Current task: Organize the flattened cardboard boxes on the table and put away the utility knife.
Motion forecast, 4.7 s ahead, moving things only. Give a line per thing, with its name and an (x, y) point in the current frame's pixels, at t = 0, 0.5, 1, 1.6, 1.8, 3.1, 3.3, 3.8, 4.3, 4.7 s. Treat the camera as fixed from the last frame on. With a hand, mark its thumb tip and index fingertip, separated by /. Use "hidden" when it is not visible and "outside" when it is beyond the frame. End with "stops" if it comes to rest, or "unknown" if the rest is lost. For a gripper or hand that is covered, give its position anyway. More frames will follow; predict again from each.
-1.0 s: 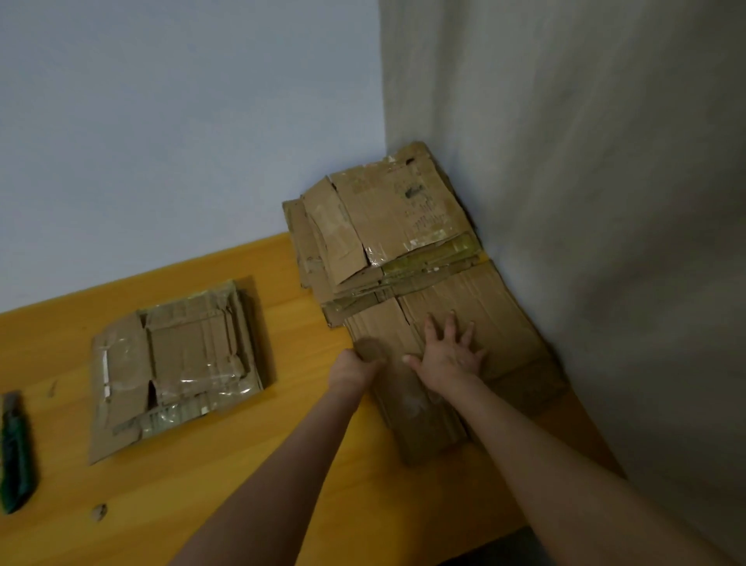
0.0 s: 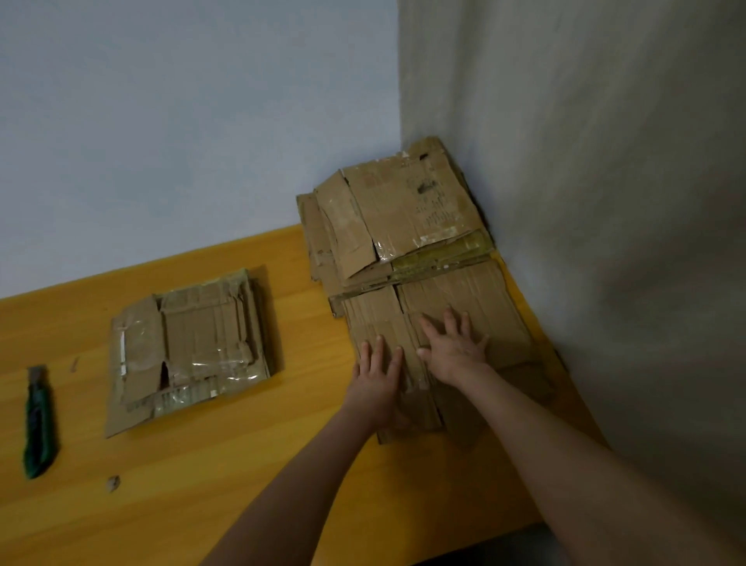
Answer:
large flattened cardboard box: (449, 354) (443, 411) stops
stack of small flattened cardboard boxes: (189, 348) (189, 348) (186, 346) (195, 354) (204, 326) (441, 328) stops
left hand: (407, 424)/(397, 344) (357, 365)/(344, 322) (146, 343)/(88, 338) (150, 362)/(134, 374) (153, 338)/(149, 340) (431, 402)/(420, 315) (427, 383)/(415, 318) (397, 233)/(397, 202) (394, 254)/(405, 228) (371, 275)/(377, 235)
right hand: (420, 347)/(420, 312) (385, 318)/(395, 281) (206, 336)/(270, 301) (219, 344)/(273, 310) (230, 318)/(284, 279) (458, 396)/(433, 310) (452, 399)/(428, 312) (406, 298)/(449, 258) (400, 302)/(443, 270) (426, 290)/(446, 267)

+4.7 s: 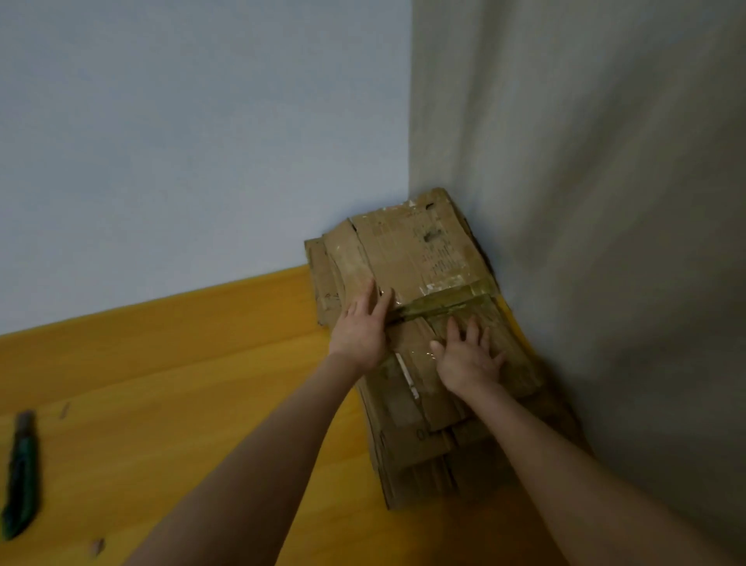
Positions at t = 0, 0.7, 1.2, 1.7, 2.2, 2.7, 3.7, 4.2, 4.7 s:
green utility knife: (21, 478) (21, 478) (18, 463) (38, 436) (62, 447) (84, 458) (238, 432) (279, 454) (283, 476)
left hand: (379, 322)/(386, 283) (157, 464)/(154, 422) (33, 498)/outside (36, 476)/(28, 457) (27, 416)/(70, 410) (57, 424)/(101, 426) (155, 439)/(155, 414) (209, 460)/(207, 436) (237, 466)/(228, 436)
right hand: (434, 338)/(453, 314) (210, 415)/(218, 379) (78, 492)/(93, 465) (19, 450)/(44, 459) (40, 429)/(39, 462) (73, 446)/(58, 470) (233, 453)/(255, 431) (282, 470)/(304, 442) (296, 472)/(312, 435)

